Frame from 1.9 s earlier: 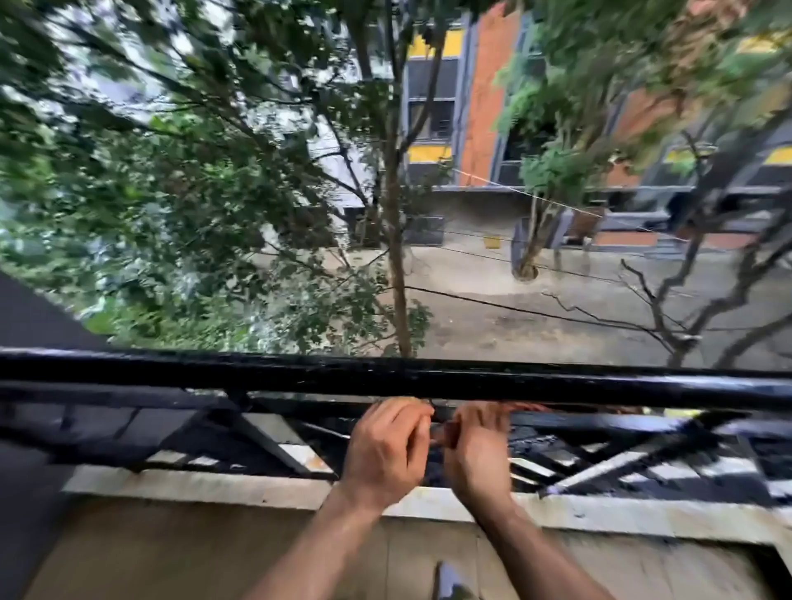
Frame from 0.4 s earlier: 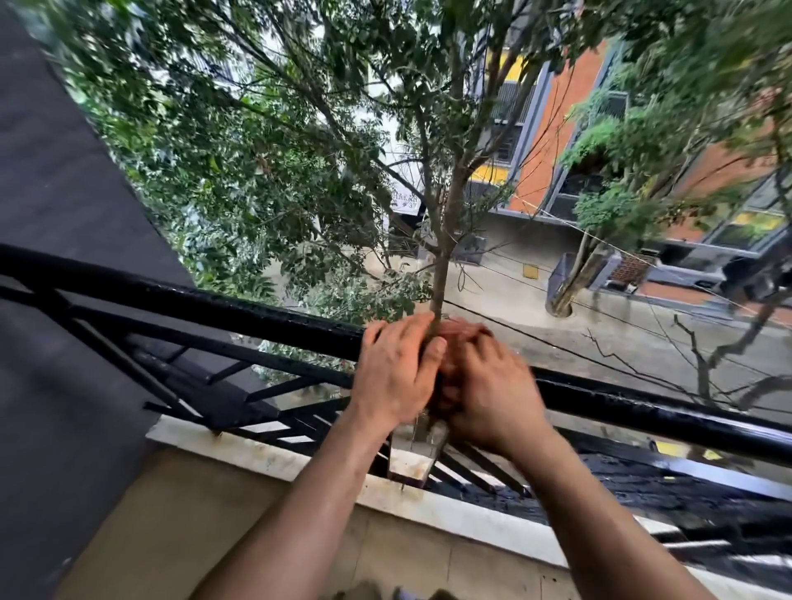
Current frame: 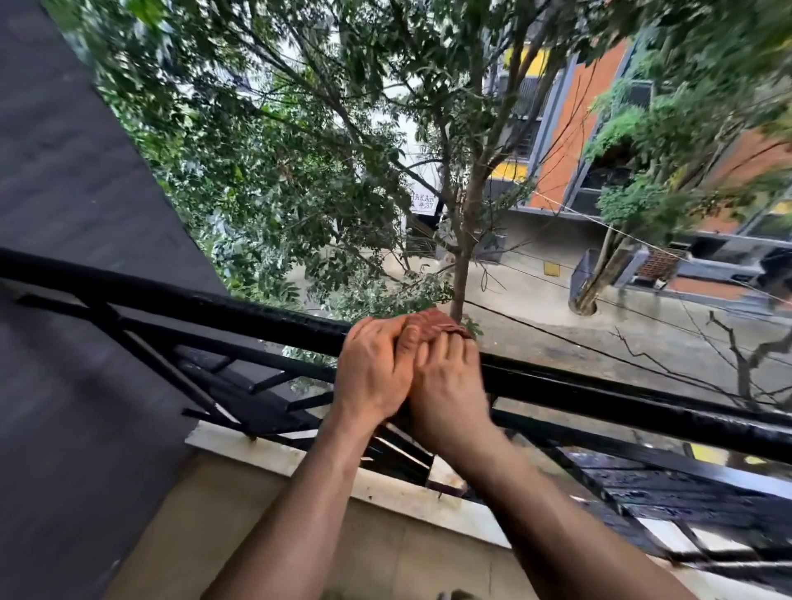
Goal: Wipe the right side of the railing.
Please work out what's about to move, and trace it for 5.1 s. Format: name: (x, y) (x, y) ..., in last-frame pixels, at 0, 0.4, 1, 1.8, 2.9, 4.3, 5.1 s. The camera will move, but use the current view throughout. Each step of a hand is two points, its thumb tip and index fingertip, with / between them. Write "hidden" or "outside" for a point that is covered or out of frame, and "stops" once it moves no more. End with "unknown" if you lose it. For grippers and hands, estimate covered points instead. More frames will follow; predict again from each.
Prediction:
reddish-brown checkered cloth: (433, 327) (272, 299) (151, 263) outside hidden (354, 375) (323, 368)
left hand: (413, 322)/(412, 321) (242, 287)/(250, 286) (104, 252)/(136, 261) outside (87, 307)/(107, 314) (328, 367)/(336, 363) (246, 351)/(258, 355)
right hand: (415, 397)/(430, 357) (276, 358)/(285, 319) (135, 298)/(152, 276) outside (95, 338)/(113, 314) (364, 425)/(375, 387) (291, 404)/(309, 367)

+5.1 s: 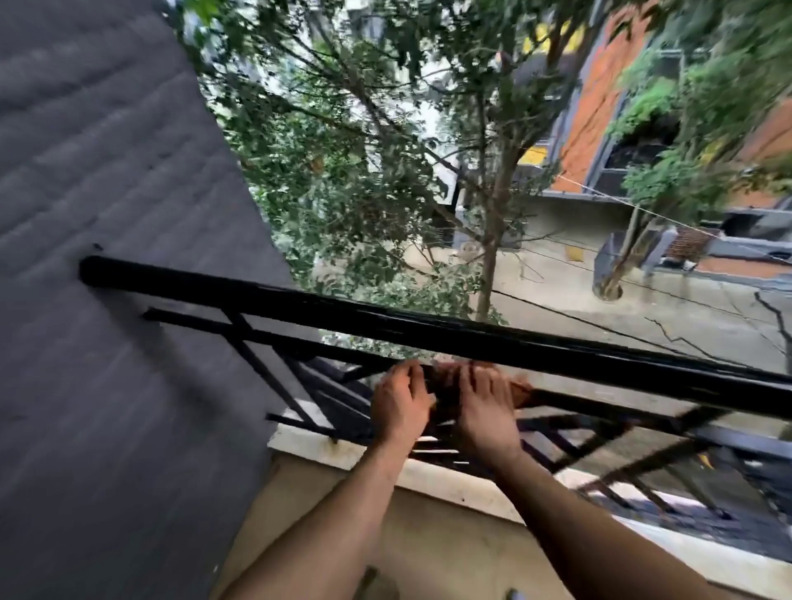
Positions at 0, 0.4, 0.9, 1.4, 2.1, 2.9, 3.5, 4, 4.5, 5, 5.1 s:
reddish-brown checkered cloth: (476, 377) (295, 345) (391, 371) (540, 402) outside outside outside outside outside outside outside
left hand: (406, 363)/(411, 366) (245, 340)/(258, 342) (339, 343)/(340, 353) (470, 378)/(470, 368) outside outside outside outside outside outside outside
right hand: (447, 416)/(458, 377) (256, 366)/(261, 348) (386, 403)/(397, 372) (534, 429)/(554, 392) (790, 470)/(784, 437) outside outside outside outside outside outside

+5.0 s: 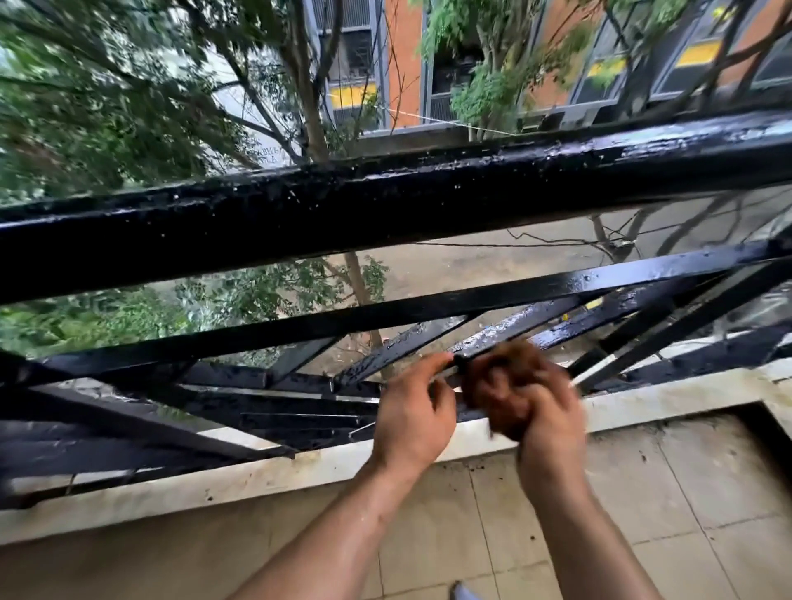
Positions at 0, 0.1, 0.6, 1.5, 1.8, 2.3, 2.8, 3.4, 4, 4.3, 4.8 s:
reddish-brown checkered cloth: (505, 384) (565, 335) (535, 314) (380, 375) (454, 344) (287, 423) (259, 401) (70, 362) outside (467, 52) outside
left hand: (440, 378)/(451, 354) (430, 375)/(441, 367) (380, 373)/(382, 346) (296, 407)/(289, 406) (291, 425)/(292, 387) (281, 412)/(292, 401) (250, 409)/(278, 408) (53, 395)/(66, 410) outside (178, 146)/(193, 159) outside/(695, 131)
right hand: (514, 381)/(526, 350) (560, 363)/(599, 321) (468, 351)/(496, 317) (343, 419)/(344, 360) (386, 362)/(420, 325) (270, 458)/(275, 395) (224, 423)/(254, 381) (11, 433)/(49, 314) (118, 311)/(102, 196) (429, 261)/(425, 162) (791, 193)/outside

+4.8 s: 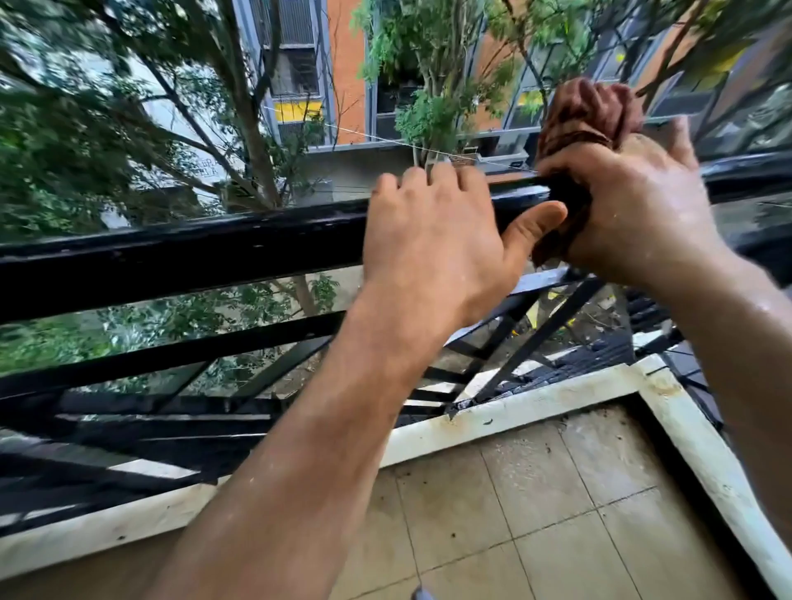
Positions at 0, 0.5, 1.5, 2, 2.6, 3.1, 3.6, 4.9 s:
reddish-brown checkered cloth: (588, 130) outside (671, 233) (776, 218) outside outside (753, 285) hidden
left hand: (561, 208)/(467, 196) (677, 195)/(625, 172) (688, 283)/(639, 240) outside/(702, 228) outside (791, 303)/(778, 281) (730, 290)/(701, 281) (748, 274)/(730, 265)
right hand: (540, 240)/(551, 177) (723, 197)/(762, 150) (637, 263)/(634, 241) (726, 259)/(722, 225) outside outside/(791, 253) (770, 300)/(750, 280) (669, 330)/(656, 311)

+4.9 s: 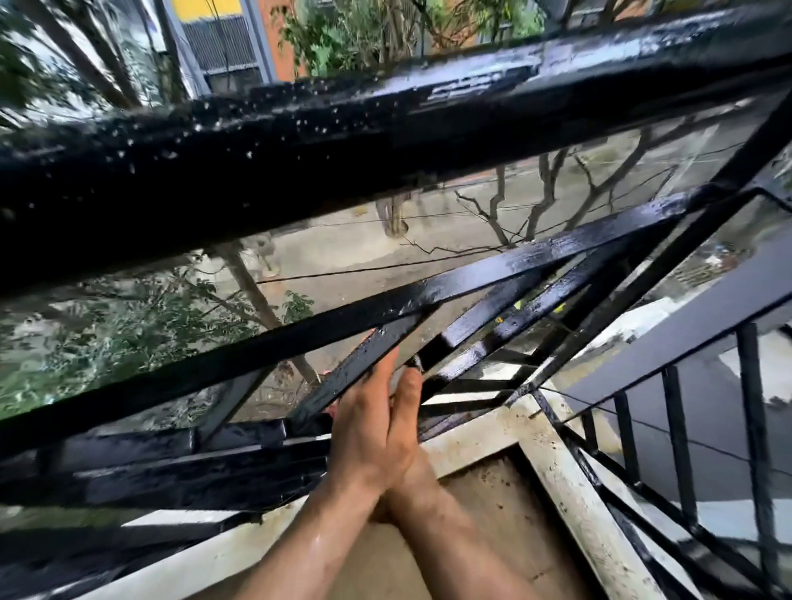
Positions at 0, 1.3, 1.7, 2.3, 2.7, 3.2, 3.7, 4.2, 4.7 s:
reddish-brown checkered cloth: hidden (259, 437) (165, 421) (261, 429) (425, 364) (505, 279) outside outside outside
left hand: (410, 367)/(415, 339) (132, 469)/(171, 448) (93, 470)/(135, 460) (184, 454)/(184, 434) (248, 435)/(251, 404) (373, 383)/(367, 335) (577, 360)/(588, 303) (632, 249)/(573, 234) (708, 207)/(679, 194)
right hand: (350, 453)/(360, 409) (206, 496)/(191, 434) (130, 491)/(138, 438) (294, 501)/(274, 486) (398, 418)/(392, 389) (540, 350)/(530, 313) (698, 223)/(691, 222) (724, 221)/(748, 122) outside

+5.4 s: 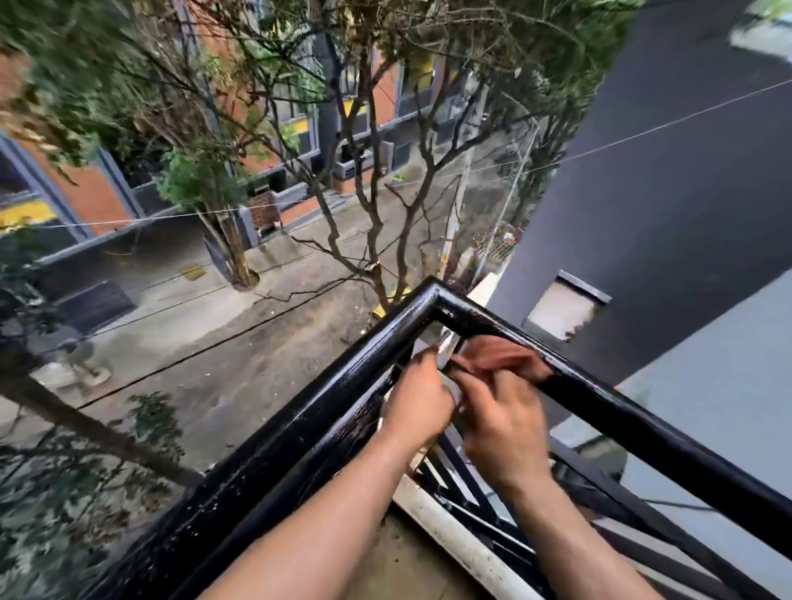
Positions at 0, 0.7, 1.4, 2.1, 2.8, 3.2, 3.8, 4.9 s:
reddish-brown checkered cloth: (499, 358) (482, 383) (633, 481) (749, 580) outside outside (609, 599) (577, 532)
left hand: (444, 385)/(445, 368) (424, 392)/(437, 369) (547, 460)/(542, 408) outside/(728, 556) outside outside outside/(656, 574) (562, 533)/(573, 512)
right hand: (469, 416)/(461, 372) (492, 426)/(486, 388) (608, 549)/(622, 483) outside/(751, 594) outside outside outside/(577, 575) (584, 575)/(580, 526)

